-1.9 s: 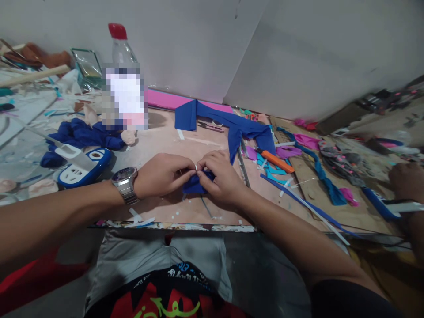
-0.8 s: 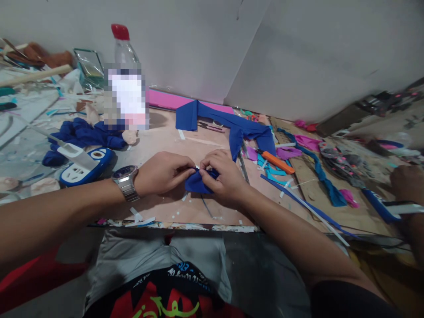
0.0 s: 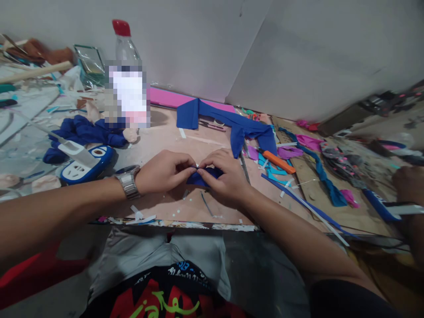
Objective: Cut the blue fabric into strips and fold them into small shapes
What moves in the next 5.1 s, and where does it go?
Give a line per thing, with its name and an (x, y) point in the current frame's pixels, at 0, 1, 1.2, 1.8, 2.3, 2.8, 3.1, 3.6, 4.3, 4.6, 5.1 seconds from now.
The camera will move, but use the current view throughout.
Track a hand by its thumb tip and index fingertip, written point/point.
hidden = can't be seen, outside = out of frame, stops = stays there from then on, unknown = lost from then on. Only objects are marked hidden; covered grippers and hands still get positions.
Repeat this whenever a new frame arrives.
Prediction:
left hand: (194, 170)/(195, 173) (198, 167)/(197, 172) (196, 166)/(196, 170) (199, 166)/(194, 173) (197, 170)/(196, 172) (199, 173)/(193, 178) (200, 176)/(193, 181) (197, 170)/(195, 174) (195, 165)/(190, 173) (198, 165)/(187, 179) (199, 167)/(192, 174)

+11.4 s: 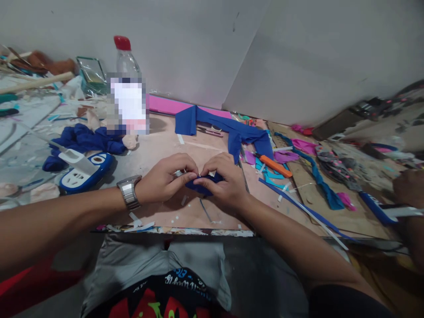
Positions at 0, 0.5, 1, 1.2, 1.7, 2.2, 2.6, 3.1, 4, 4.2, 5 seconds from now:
left hand: (198, 174)/(197, 178) (198, 171)/(196, 177) (199, 173)/(197, 179) (198, 173)/(196, 179) (192, 169)/(195, 166) (196, 173)/(196, 170) (196, 173)/(197, 171) (196, 172)/(196, 172) (195, 171)/(195, 175) (194, 168)/(193, 170) (196, 167)/(197, 166)
right hand: (193, 181)/(201, 177) (197, 176)/(197, 174) (203, 175)/(205, 175) (203, 176)/(205, 176) (199, 172)/(202, 174) (198, 171)/(200, 173) (197, 171)/(200, 172) (196, 171)/(201, 167) (193, 176)/(199, 172) (195, 174)/(199, 171) (202, 170)/(204, 170)

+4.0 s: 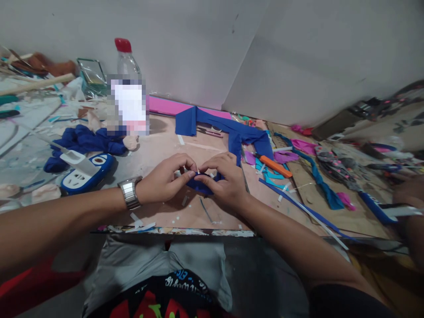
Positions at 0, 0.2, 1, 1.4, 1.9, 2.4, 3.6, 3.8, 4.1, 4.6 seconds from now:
small blue fabric piece: (200, 185) (199, 184) (200, 179) (202, 177) (203, 175) (202, 184) (202, 185) stops
left hand: (195, 172)/(195, 175) (194, 169)/(194, 170) (197, 168)/(198, 167) (196, 164)/(195, 162) (196, 162)/(194, 161) (199, 175)/(198, 173) (199, 175)/(196, 175) (198, 174)/(196, 175) (197, 176)/(197, 176) (198, 171)/(198, 174)
right hand: (194, 176)/(200, 172) (196, 174)/(199, 172) (203, 171)/(205, 171) (207, 168)/(209, 169) (211, 167)/(211, 167) (200, 173)/(202, 173) (197, 175)/(200, 175) stops

